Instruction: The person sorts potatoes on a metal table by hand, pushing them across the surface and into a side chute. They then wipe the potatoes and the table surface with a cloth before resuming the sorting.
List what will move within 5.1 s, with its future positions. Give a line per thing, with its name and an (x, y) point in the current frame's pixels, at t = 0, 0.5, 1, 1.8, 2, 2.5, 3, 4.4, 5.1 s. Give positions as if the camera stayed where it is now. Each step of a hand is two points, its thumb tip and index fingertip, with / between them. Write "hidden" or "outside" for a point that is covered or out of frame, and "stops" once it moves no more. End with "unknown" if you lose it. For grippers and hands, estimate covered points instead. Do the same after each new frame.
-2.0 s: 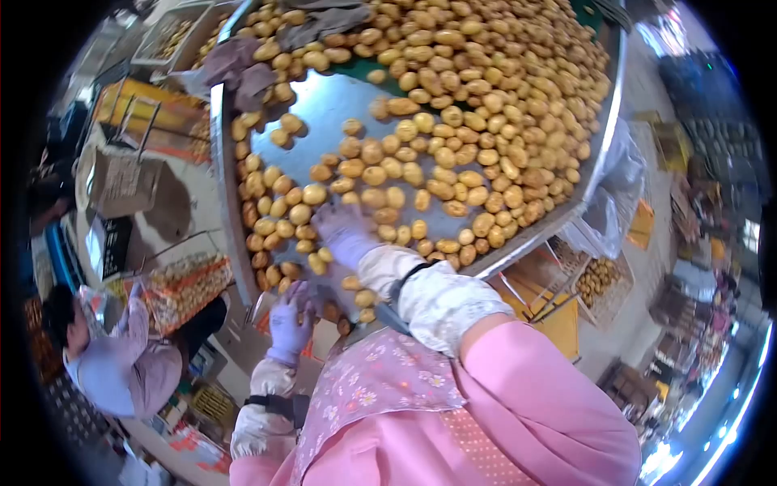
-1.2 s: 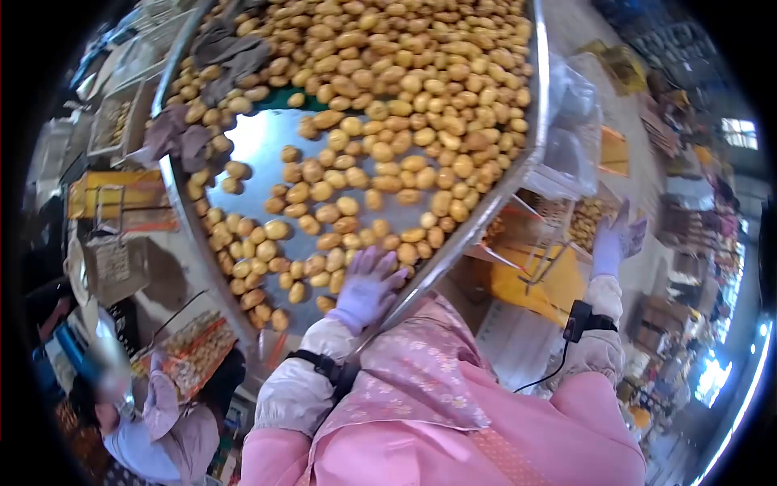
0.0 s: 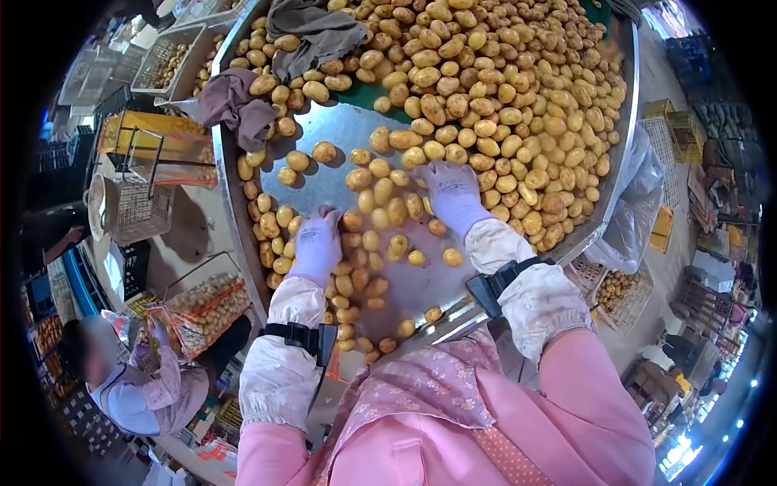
small yellow potato: hidden hidden hidden hidden hidden hidden hidden (462, 186) (562, 298)
left hand: (334, 226)/(340, 215) (392, 283)/(384, 251) (416, 334)/(423, 306) (359, 164)/(343, 137) (333, 241)/(316, 211) (346, 331)/(351, 315) (338, 233)/(340, 211) (332, 255)/(325, 237) (381, 312)/(388, 291)
right hand: (432, 188)/(420, 172) (493, 271)/(487, 252) (428, 260)/(443, 229) (383, 222)/(375, 188) (456, 248)/(450, 217) (431, 299)/(433, 289) (431, 263)/(427, 245) (366, 247)/(362, 238) (553, 301)/(563, 283)

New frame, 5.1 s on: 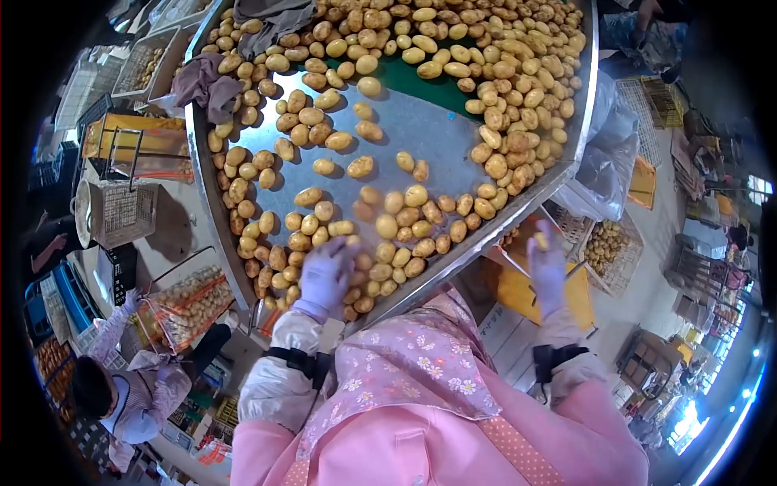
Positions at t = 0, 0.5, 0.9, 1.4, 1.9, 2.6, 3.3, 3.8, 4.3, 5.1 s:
small yellow potato: hidden hidden hidden hidden (438, 166) (496, 213) (542, 256) hidden hidden hidden
left hand: (347, 265)/(352, 243) (348, 241)/(357, 214) (295, 231)/(290, 220) (302, 181)/(303, 162) (354, 292)/(363, 267) (338, 317)/(340, 298) (324, 304)/(327, 282) (336, 308)/(333, 284) (278, 206)/(271, 190) (286, 217)/(284, 202)
right hand: (531, 242)/(539, 223) (396, 249)/(376, 225) (364, 12)/outside (408, 188)/(413, 146) (473, 226)/(474, 218) (397, 200)/(392, 189) (539, 261)/(549, 238) (393, 273)/(369, 259) (312, 186)/(298, 166) (382, 264)/(369, 235)

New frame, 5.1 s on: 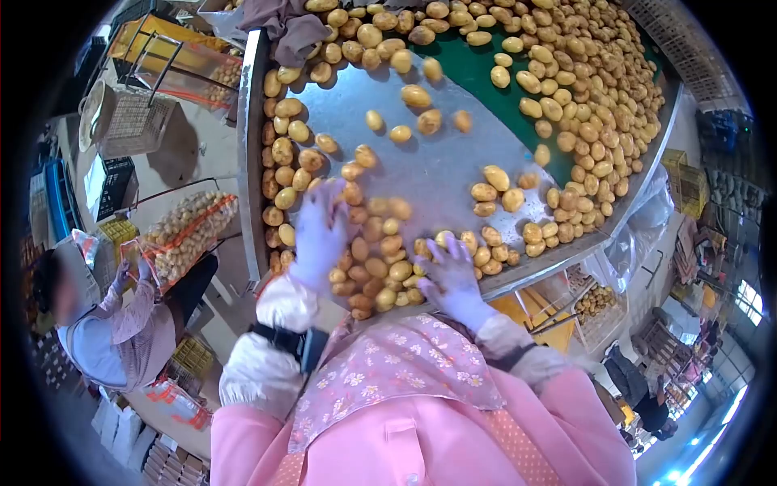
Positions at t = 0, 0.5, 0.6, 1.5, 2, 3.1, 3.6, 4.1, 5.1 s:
gray-brown cloth: outside outside outside outside outside outside outside (510, 143) (382, 133)
left hand: (343, 206)/(344, 187) (345, 288)/(354, 271) (363, 282)/(365, 260) (508, 4)/outside outside (406, 268)/(393, 239) (358, 295)/(347, 276) (408, 305)/(427, 271) (223, 305)/(221, 270)
right hand: (422, 279)/(420, 248) (534, 249)/(544, 232) (496, 242)/(517, 223) (623, 49)/(635, 47) (583, 1)/outside (412, 134)/(400, 123) (408, 42)/(410, 44) (500, 238)/(483, 237) (600, 212)/(596, 199)

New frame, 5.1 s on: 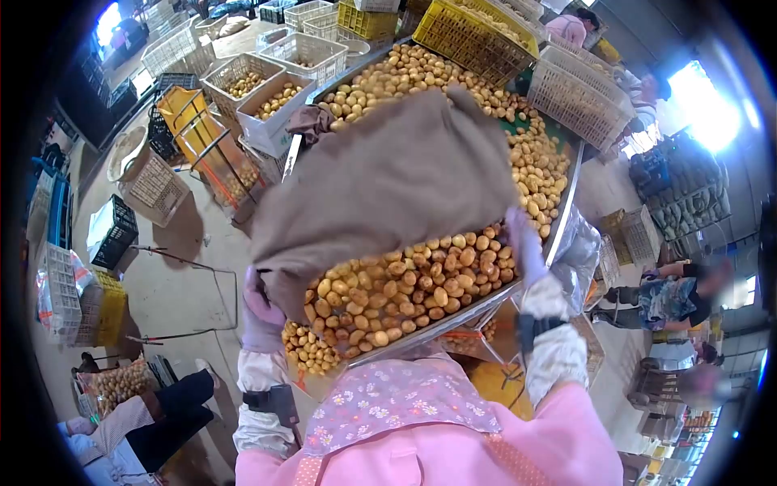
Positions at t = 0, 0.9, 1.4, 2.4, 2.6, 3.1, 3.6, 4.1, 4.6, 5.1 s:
gray-brown cloth: (382, 182) (390, 218) (388, 193) (395, 213) (385, 142) (371, 144) (380, 152) (394, 175) (405, 193) (426, 246)
left hand: (265, 277)/(269, 256) (392, 224)/(383, 208) (386, 217)/(378, 211) (390, 213)/(388, 204) (355, 138)/(353, 132) (363, 141)/(357, 129) (378, 163)/(371, 153) (386, 185)/(381, 180) (387, 217)/(382, 202) (395, 274)/(392, 254)
right hand: (509, 218)/(506, 215) (398, 214)/(394, 195) (391, 205)/(391, 204) (410, 209)/(403, 188) (403, 114)/(396, 103) (372, 141)/(367, 129) (383, 160)/(379, 151) (407, 184)/(401, 169) (426, 224)/(415, 205) (453, 301)/(449, 284)

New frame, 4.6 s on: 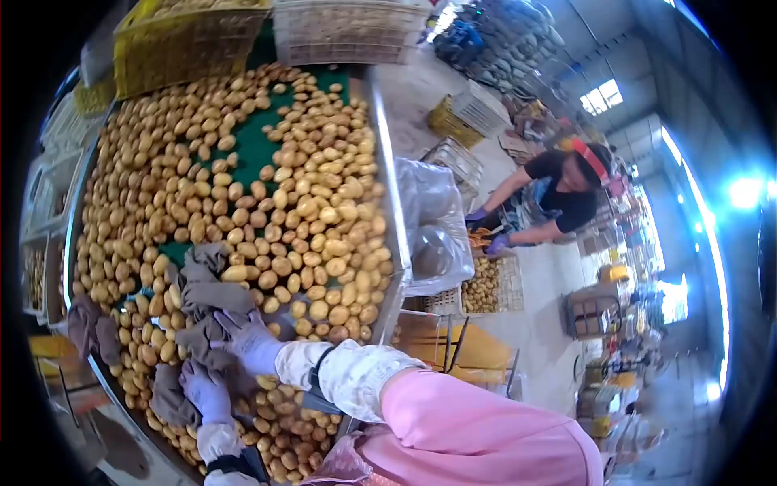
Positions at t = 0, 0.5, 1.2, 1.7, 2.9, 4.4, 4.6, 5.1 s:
gray-brown cloth: (204, 326) (269, 369) (273, 369) (273, 369) (273, 369) (273, 369) (273, 369) (282, 363)
left hand: (212, 371)/(196, 358) (270, 420)/(250, 405) (266, 412)/(246, 400) (264, 409)/(241, 398) (263, 412)/(242, 400) (262, 414)/(244, 401) (263, 413)/(244, 400) (267, 409)/(254, 398)
right hand: (247, 351)/(221, 342) (338, 402)/(320, 391) (338, 402)/(323, 390) (338, 403)/(324, 389) (336, 402)/(322, 388) (340, 398)/(324, 389) (340, 398)/(324, 392) (382, 377)/(369, 365)

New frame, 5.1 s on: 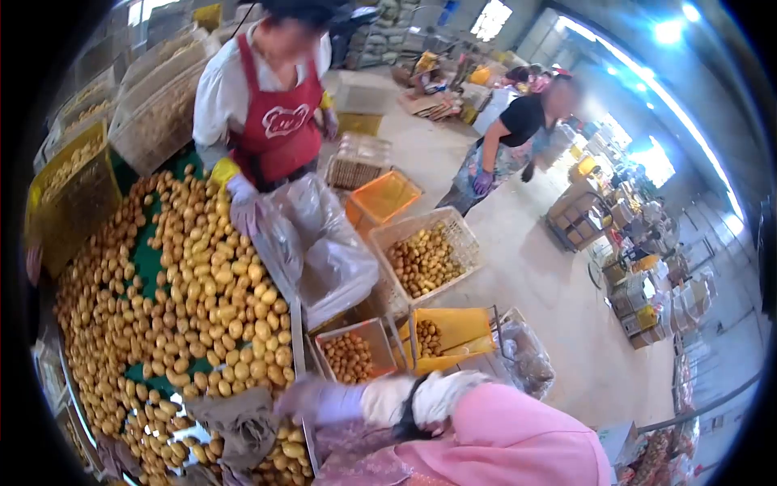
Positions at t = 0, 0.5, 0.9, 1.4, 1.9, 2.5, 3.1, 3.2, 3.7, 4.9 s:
gray-brown cloth: (237, 428) (240, 432) (232, 445) (238, 442) (245, 434) (209, 463) (134, 390) (134, 388) (160, 396) (200, 429)
left hand: (234, 469)/(226, 464) (235, 471)/(227, 466) outside outside outside/(227, 479) outside (86, 374)/(81, 379) (89, 369)/(90, 376) (126, 378)/(114, 372) (204, 445)/(193, 440)
right hand: (300, 415)/(283, 408) (263, 305)/(236, 275) (284, 432)/(254, 419) (316, 358)/(305, 348) (317, 396)/(299, 370) (223, 397)/(214, 397) (87, 348)/(82, 334) (90, 356)/(86, 340) (126, 366)/(123, 354) (212, 424)/(200, 422)

